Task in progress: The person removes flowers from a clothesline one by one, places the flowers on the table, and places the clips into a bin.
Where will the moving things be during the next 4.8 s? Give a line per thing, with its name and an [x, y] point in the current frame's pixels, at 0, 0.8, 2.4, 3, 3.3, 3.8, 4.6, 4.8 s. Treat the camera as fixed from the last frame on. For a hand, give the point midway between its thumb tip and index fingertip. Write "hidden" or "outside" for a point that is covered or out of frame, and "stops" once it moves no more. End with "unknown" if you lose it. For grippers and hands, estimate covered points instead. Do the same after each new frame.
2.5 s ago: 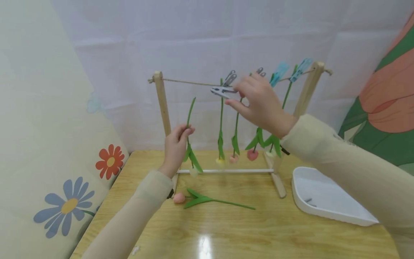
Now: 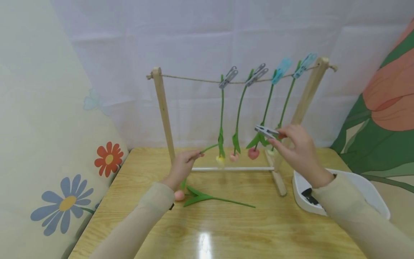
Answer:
white tulip: [194, 158] [205, 162] [210, 175] [211, 178] [212, 179] [212, 182] [211, 185] [211, 186]
gray clothespin: [267, 132] [277, 140] [297, 157] [304, 162] [307, 166] [310, 171] [310, 182] [309, 184]
left hand: [203, 155] [212, 163] [222, 176] [228, 181] [227, 182] [229, 187] [231, 194] [231, 196]
right hand: [276, 139] [286, 149] [306, 164] [313, 168] [317, 171] [321, 177] [318, 186] [316, 189]

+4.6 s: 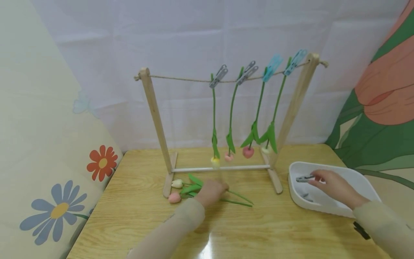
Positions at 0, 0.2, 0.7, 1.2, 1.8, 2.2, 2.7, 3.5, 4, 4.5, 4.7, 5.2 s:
gray clothespin: [305, 178] [304, 181] [301, 185] stops
left hand: [228, 194] [228, 195] [230, 198] [229, 197] [227, 191] [221, 184] [216, 177] [213, 171] [212, 159] [211, 147] [213, 143] [216, 132]
right hand: [313, 183] [312, 185] [306, 188] [307, 187] [306, 186] [306, 187] [308, 187] [313, 181] [313, 178] [312, 172] [310, 168] [306, 164]

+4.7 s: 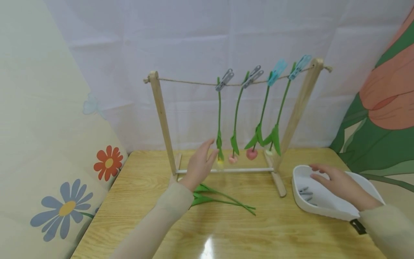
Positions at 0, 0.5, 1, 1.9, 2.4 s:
left hand: [218, 144] [221, 134] [222, 124] stops
right hand: [314, 172] [310, 167] [306, 167] [283, 147] [261, 116]

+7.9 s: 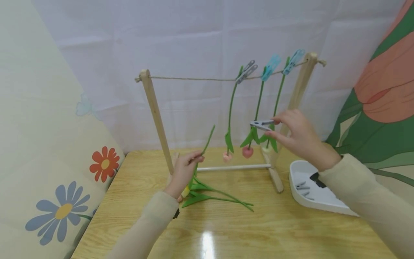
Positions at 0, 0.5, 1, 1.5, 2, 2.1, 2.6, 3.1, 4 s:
yellow tulip: [197, 161] [200, 166] [207, 168] [212, 173] [213, 176] [213, 177] [214, 179] [215, 180] [216, 185]
gray clothespin: [262, 124] [269, 133] [280, 142] [287, 149] [292, 156] [293, 157] [296, 161] [302, 164] [311, 169]
left hand: [204, 156] [210, 164] [216, 167] [218, 174] [220, 178] [220, 178] [221, 180] [223, 183] [227, 188]
right hand: [270, 129] [277, 136] [287, 146] [294, 152] [301, 160] [301, 161] [305, 164] [312, 166] [321, 170]

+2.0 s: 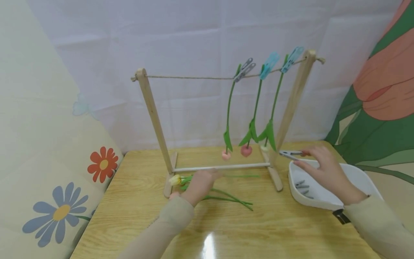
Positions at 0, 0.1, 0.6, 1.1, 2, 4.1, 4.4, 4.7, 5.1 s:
yellow tulip: [212, 176] [212, 176] [213, 178] [214, 180] [215, 185] [215, 194] stops
gray clothespin: [291, 155] [292, 155] [295, 160] [301, 163] [310, 168] [313, 185] stops
left hand: [219, 177] [219, 177] [220, 179] [222, 182] [227, 188] [226, 198] [224, 195] [224, 193] [223, 184]
right hand: [300, 159] [301, 159] [304, 163] [311, 165] [320, 169] unknown

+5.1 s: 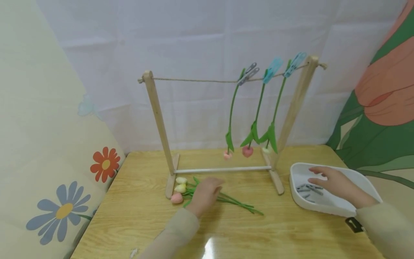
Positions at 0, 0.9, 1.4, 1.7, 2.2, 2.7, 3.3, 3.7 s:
left hand: [224, 187] [224, 167] [225, 157] [226, 151] [226, 144] [229, 132] [231, 121] [233, 112]
right hand: [314, 176] [299, 171] [292, 167] [290, 164] [288, 159] [287, 154] [283, 148] [278, 141]

